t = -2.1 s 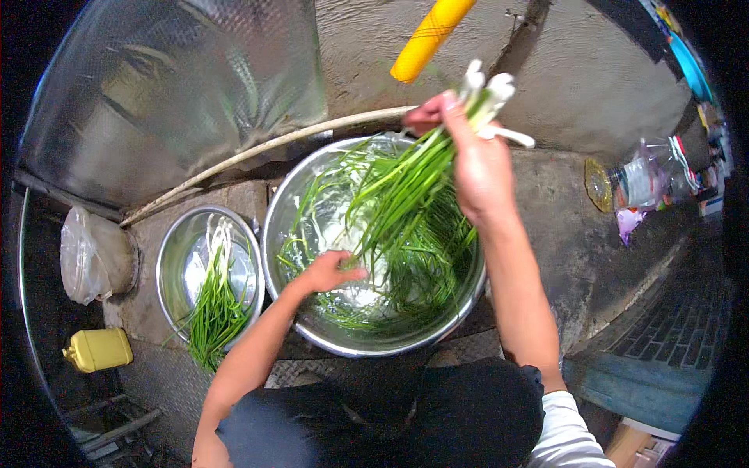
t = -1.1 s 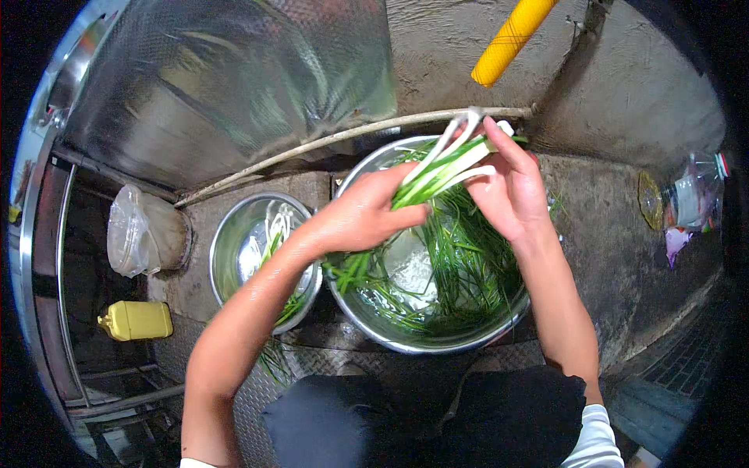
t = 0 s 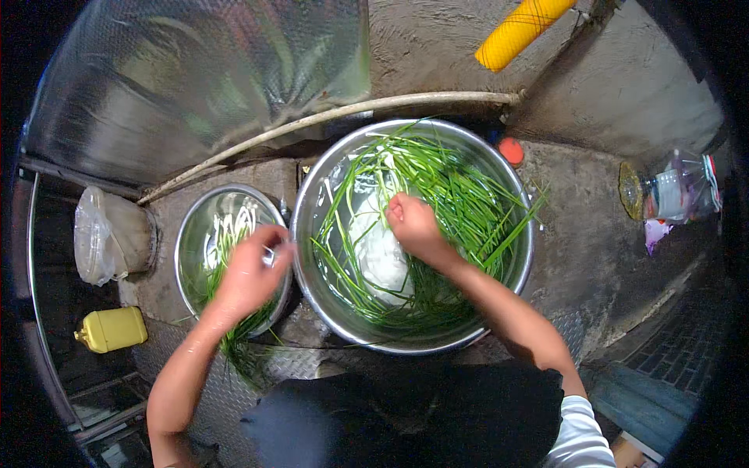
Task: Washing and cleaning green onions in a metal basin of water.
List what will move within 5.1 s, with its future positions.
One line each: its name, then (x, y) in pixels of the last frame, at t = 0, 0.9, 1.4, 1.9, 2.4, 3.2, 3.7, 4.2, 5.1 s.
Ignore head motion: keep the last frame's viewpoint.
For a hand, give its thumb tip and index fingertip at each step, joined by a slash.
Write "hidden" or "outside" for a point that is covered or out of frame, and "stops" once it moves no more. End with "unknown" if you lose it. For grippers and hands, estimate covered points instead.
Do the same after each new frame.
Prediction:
bunch of green onions: hidden (370, 238) (367, 245) (373, 242) (373, 241) (441, 222) (486, 211) (467, 222) (443, 231)
left hand: (292, 248)/(285, 239) (370, 216)/(373, 220) (369, 223)/(370, 218) (376, 226)/(376, 219) (350, 225)/(359, 201) (373, 187)/(372, 175) (391, 190)/(392, 178) (353, 193)/(357, 179) (305, 131)/(311, 116)
right hand: (394, 212)/(396, 209) (391, 234)/(400, 219) (376, 236)/(384, 231) (422, 213)/(416, 193) (380, 218)/(391, 202) (423, 172)/(418, 173) (469, 159)/(465, 156) (474, 168)/(457, 177) (455, 182)/(445, 186)

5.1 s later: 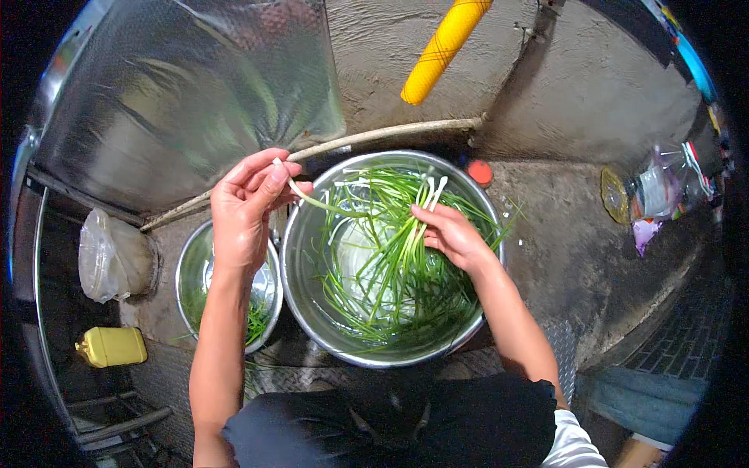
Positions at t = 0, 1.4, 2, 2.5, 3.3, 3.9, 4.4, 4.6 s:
bunch of green onions: (407, 248) (379, 275) (381, 282) (369, 285) (372, 285) (376, 288) (370, 281) (365, 276)
left hand: (281, 167)/(286, 154) (380, 290)/(386, 279) (381, 261)/(385, 261) (378, 253)/(377, 249) (371, 257)/(362, 246) (375, 264)/(366, 249) (337, 275)/(340, 261) (339, 261)/(343, 256)
right hand: (421, 205)/(414, 210) (372, 229)/(377, 232) (387, 234)/(384, 231) (390, 222)/(390, 224) (368, 246)/(375, 235) (377, 241)/(381, 243) (416, 201)/(415, 207) (397, 211)/(403, 216)

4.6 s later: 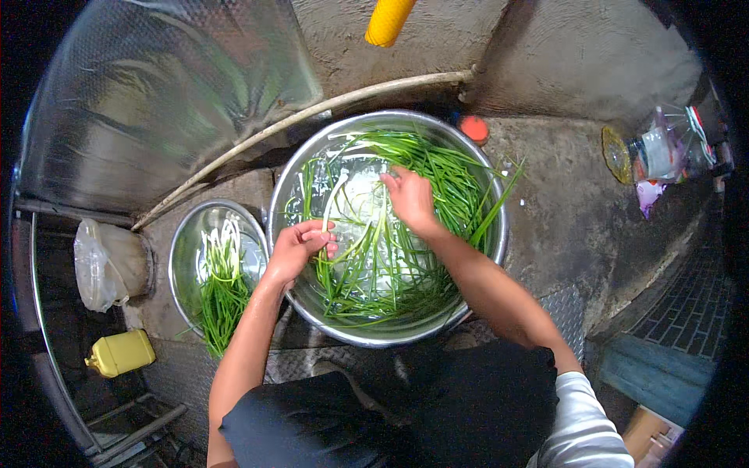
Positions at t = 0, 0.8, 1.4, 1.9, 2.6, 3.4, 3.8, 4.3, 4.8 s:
bunch of green onions: (357, 248) (361, 259) (365, 254) (366, 255) (362, 251) (373, 248) (374, 252) (366, 256) (366, 262)
left hand: (327, 235)/(331, 228) (354, 230)/(354, 248) (354, 237)/(357, 237) (356, 231)/(357, 240) (343, 229)/(348, 235) (352, 226)/(354, 237) (345, 236)/(341, 234) (332, 202)/(355, 211) (334, 212)/(339, 218)
right hand: (386, 175)/(393, 179) (357, 207)/(364, 219) (359, 207)/(366, 200) (371, 199)/(377, 198) (384, 183)/(385, 176) (379, 187)/(382, 193) (386, 202)/(396, 191) (375, 219)/(371, 203) (370, 226)/(366, 216)

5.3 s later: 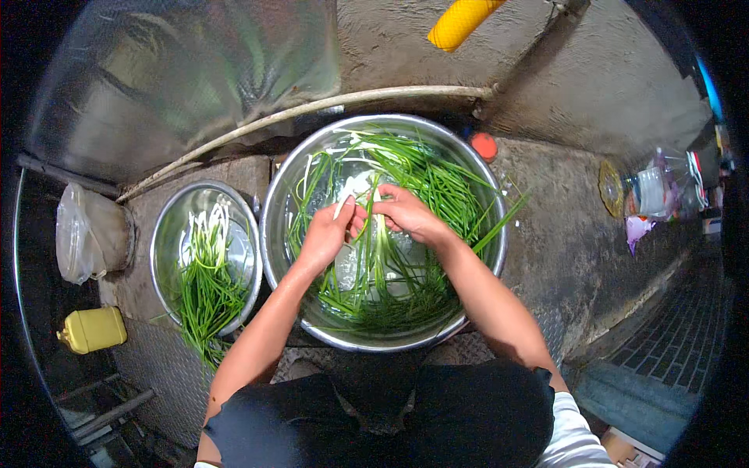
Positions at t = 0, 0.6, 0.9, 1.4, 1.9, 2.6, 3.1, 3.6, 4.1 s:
bunch of green onions: (369, 252) (371, 276) (366, 268) (363, 269) (343, 270) (339, 266) (341, 265) (348, 265) (330, 269)
left hand: (352, 201)/(361, 218) (347, 216)/(345, 220) (326, 206)/(343, 215) (334, 213)/(345, 218) (362, 226)/(360, 227) (354, 232)/(353, 232) (348, 229)/(353, 231) (354, 225)/(362, 231) (344, 209)/(343, 221)
right hand: (373, 213)/(370, 202) (375, 245)/(372, 236) (362, 234)/(359, 228) (365, 226)/(366, 219) (371, 196)/(370, 208) (365, 205)/(370, 211) (374, 194)/(378, 202) (366, 199)/(366, 207) (363, 193)/(362, 201)

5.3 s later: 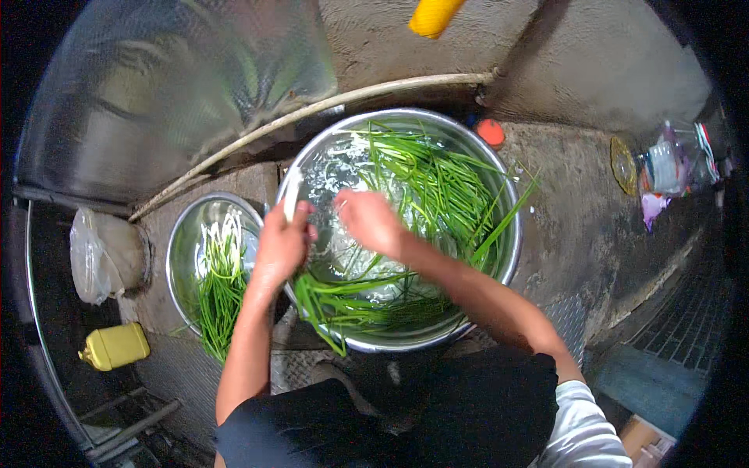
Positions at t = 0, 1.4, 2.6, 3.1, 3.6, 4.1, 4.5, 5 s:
bunch of green onions: (307, 290) (213, 291) (222, 291) stops
large bunch of green onions: (445, 193) (445, 193) (445, 193) (445, 193) (445, 193) (445, 193) (430, 210) (392, 235)
few green onion stalks: hidden hidden (375, 260) (371, 257) (343, 263) (339, 261) (347, 249) (336, 261)
left hand: (307, 206)/(312, 211) (208, 229)/(200, 218) (377, 233)/(383, 235) (370, 240)/(372, 241) (350, 224)/(359, 237) (353, 235)/(352, 241) (350, 215)/(341, 209) (341, 212)/(349, 208)
right hand: (346, 211)/(346, 204) (347, 221)/(349, 207) (369, 206)/(370, 210) (366, 202)/(372, 207) (349, 219)/(347, 223) (364, 202)/(366, 188) (409, 198)/(417, 166) (376, 218)/(369, 223)

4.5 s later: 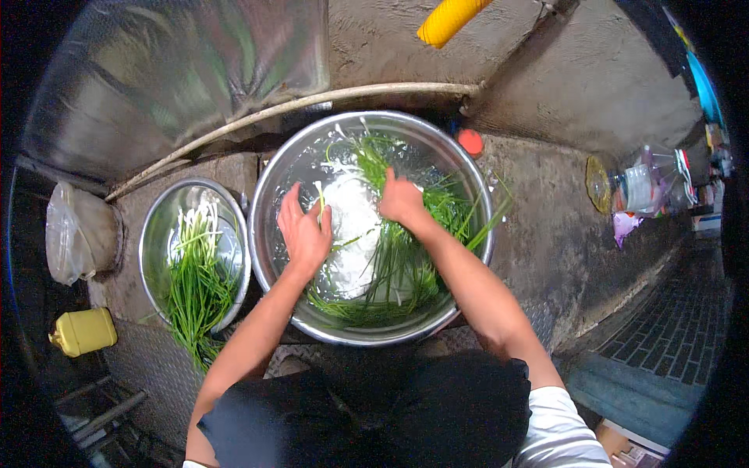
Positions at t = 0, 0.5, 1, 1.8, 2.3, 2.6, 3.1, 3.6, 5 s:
large bunch of green onions: (404, 211) (366, 232) (368, 232) (360, 223) (397, 233) (416, 239) stops
few green onion stalks: (321, 243) (308, 255) (304, 248) (327, 233) (323, 232) (330, 228) (336, 235) (322, 243) (339, 245)
left hand: (325, 210)/(317, 204) (317, 207)/(324, 204) (308, 205)/(316, 209) (339, 197)/(340, 201) (331, 197)/(331, 200) (329, 187)/(336, 196) (341, 200)/(352, 204) (324, 204)/(319, 207) (357, 223)/(360, 214)
right hand: (384, 198)/(395, 168) (352, 214)/(344, 219) (365, 201)/(373, 204) (379, 181)/(385, 175) (371, 206)/(389, 181) (395, 207)/(413, 190) (343, 199)/(350, 204) (357, 214)/(358, 210) (371, 188)/(371, 197)

